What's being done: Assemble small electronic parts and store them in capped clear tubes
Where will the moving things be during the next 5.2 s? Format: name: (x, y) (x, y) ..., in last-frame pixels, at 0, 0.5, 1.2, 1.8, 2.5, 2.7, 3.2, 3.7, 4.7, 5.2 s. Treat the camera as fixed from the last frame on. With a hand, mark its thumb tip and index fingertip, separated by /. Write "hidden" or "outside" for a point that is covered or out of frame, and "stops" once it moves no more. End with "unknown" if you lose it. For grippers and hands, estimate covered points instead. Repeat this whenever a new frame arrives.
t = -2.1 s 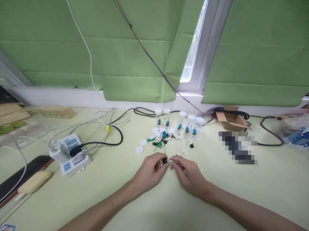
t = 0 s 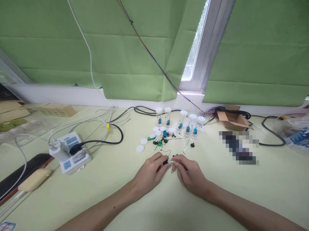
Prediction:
small black component with thin wire leads: (166, 162) (167, 163) (168, 163) (164, 161) (160, 159) (159, 157) (161, 159) stops
left hand: (168, 163)/(170, 167) (169, 164)/(174, 162) (169, 164)/(174, 165) (168, 165)/(174, 167) (165, 157)/(167, 163) (164, 156)/(166, 161) (166, 158)/(168, 163) (167, 161)/(170, 166) stops
right hand: (177, 163)/(172, 164) (179, 162)/(172, 163) (179, 163)/(171, 165) (178, 162)/(172, 162) (175, 164)/(172, 161) (176, 162)/(172, 159) (178, 160)/(175, 167) (178, 159)/(175, 163) (177, 161)/(175, 158) (177, 160)/(174, 161)

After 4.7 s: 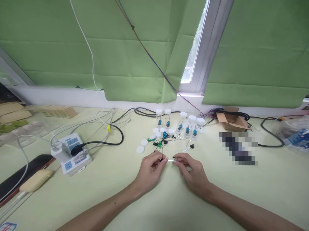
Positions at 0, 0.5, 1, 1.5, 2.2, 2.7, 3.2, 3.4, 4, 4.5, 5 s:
left hand: (167, 158)/(167, 165) (167, 160)/(168, 167) (167, 161)/(168, 166) (167, 162)/(168, 167) (168, 159)/(167, 166) (168, 156)/(166, 163) (167, 158)/(166, 165) (168, 160)/(168, 165) (170, 165)/(173, 167) (170, 164)/(171, 168) (169, 163)/(169, 167)
right hand: (177, 161)/(175, 159) (177, 161)/(174, 161) (176, 162)/(178, 171) (176, 163)/(179, 172) (177, 162)/(173, 163) (177, 164)/(170, 160) (178, 164)/(171, 163) (179, 163)/(173, 165) (179, 162)/(176, 163) stops

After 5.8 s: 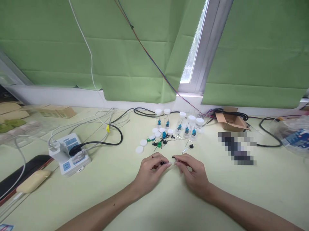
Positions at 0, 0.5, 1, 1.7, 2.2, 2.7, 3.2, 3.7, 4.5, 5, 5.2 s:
right hand: (179, 162)/(173, 158) (179, 162)/(174, 160) (179, 163)/(173, 158) (177, 162)/(177, 172) (178, 164)/(173, 162) (178, 165)/(172, 162) (177, 165)/(173, 166) (177, 163)/(178, 174) (177, 161)/(183, 174) (177, 162)/(175, 160) (176, 162)/(174, 162)

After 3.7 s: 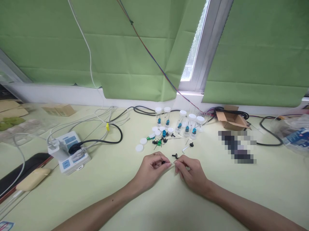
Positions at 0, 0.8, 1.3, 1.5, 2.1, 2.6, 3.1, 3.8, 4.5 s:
right hand: (177, 161)/(178, 172) (177, 160)/(183, 173) (177, 161)/(175, 158) (176, 161)/(175, 160) (176, 162)/(178, 171) (176, 163)/(173, 161) (176, 165)/(173, 162) (177, 162)/(179, 172) (177, 161)/(183, 171)

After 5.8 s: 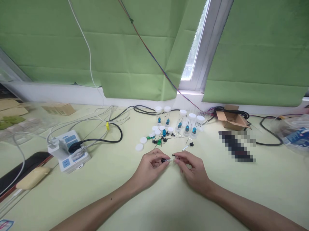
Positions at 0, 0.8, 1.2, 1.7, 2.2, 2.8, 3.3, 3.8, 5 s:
small black component with thin wire leads: (164, 160) (164, 159) (164, 158) (164, 158) (164, 159) (165, 159) (165, 159) (166, 161) (168, 165)
left hand: (169, 161)/(171, 160) (168, 160)/(173, 157) (158, 149)/(172, 155) (158, 150)/(171, 156) (159, 152)/(172, 157) (159, 153)/(172, 156) (158, 150)/(172, 157) (158, 149)/(172, 159) (162, 155)/(174, 164)
right hand: (177, 160)/(174, 157) (178, 159)/(173, 155) (178, 159)/(173, 155) (178, 158)/(174, 156) (178, 158)/(174, 162) (177, 158)/(175, 164) (178, 161)/(173, 160) (178, 163)/(174, 162) (177, 161)/(176, 171)

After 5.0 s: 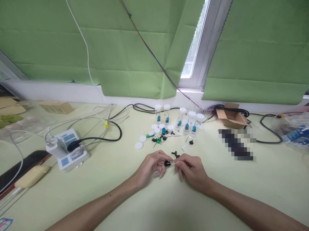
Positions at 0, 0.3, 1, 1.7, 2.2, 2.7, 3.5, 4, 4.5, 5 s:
left hand: (162, 154)/(174, 162) (162, 154)/(174, 162) (161, 153)/(173, 161) (160, 151)/(171, 161) (161, 152)/(172, 164) (161, 152)/(172, 163) (162, 154)/(171, 161) (162, 155)/(171, 160) (160, 153)/(173, 158) (168, 160)/(172, 160)
right hand: (176, 160)/(176, 169) (176, 159)/(177, 170) (176, 160)/(176, 171) (175, 165)/(171, 163) (174, 165)/(173, 166) (173, 163)/(175, 172) (174, 160)/(181, 176) (174, 157)/(181, 173) (175, 156)/(181, 170) (175, 156)/(180, 169)

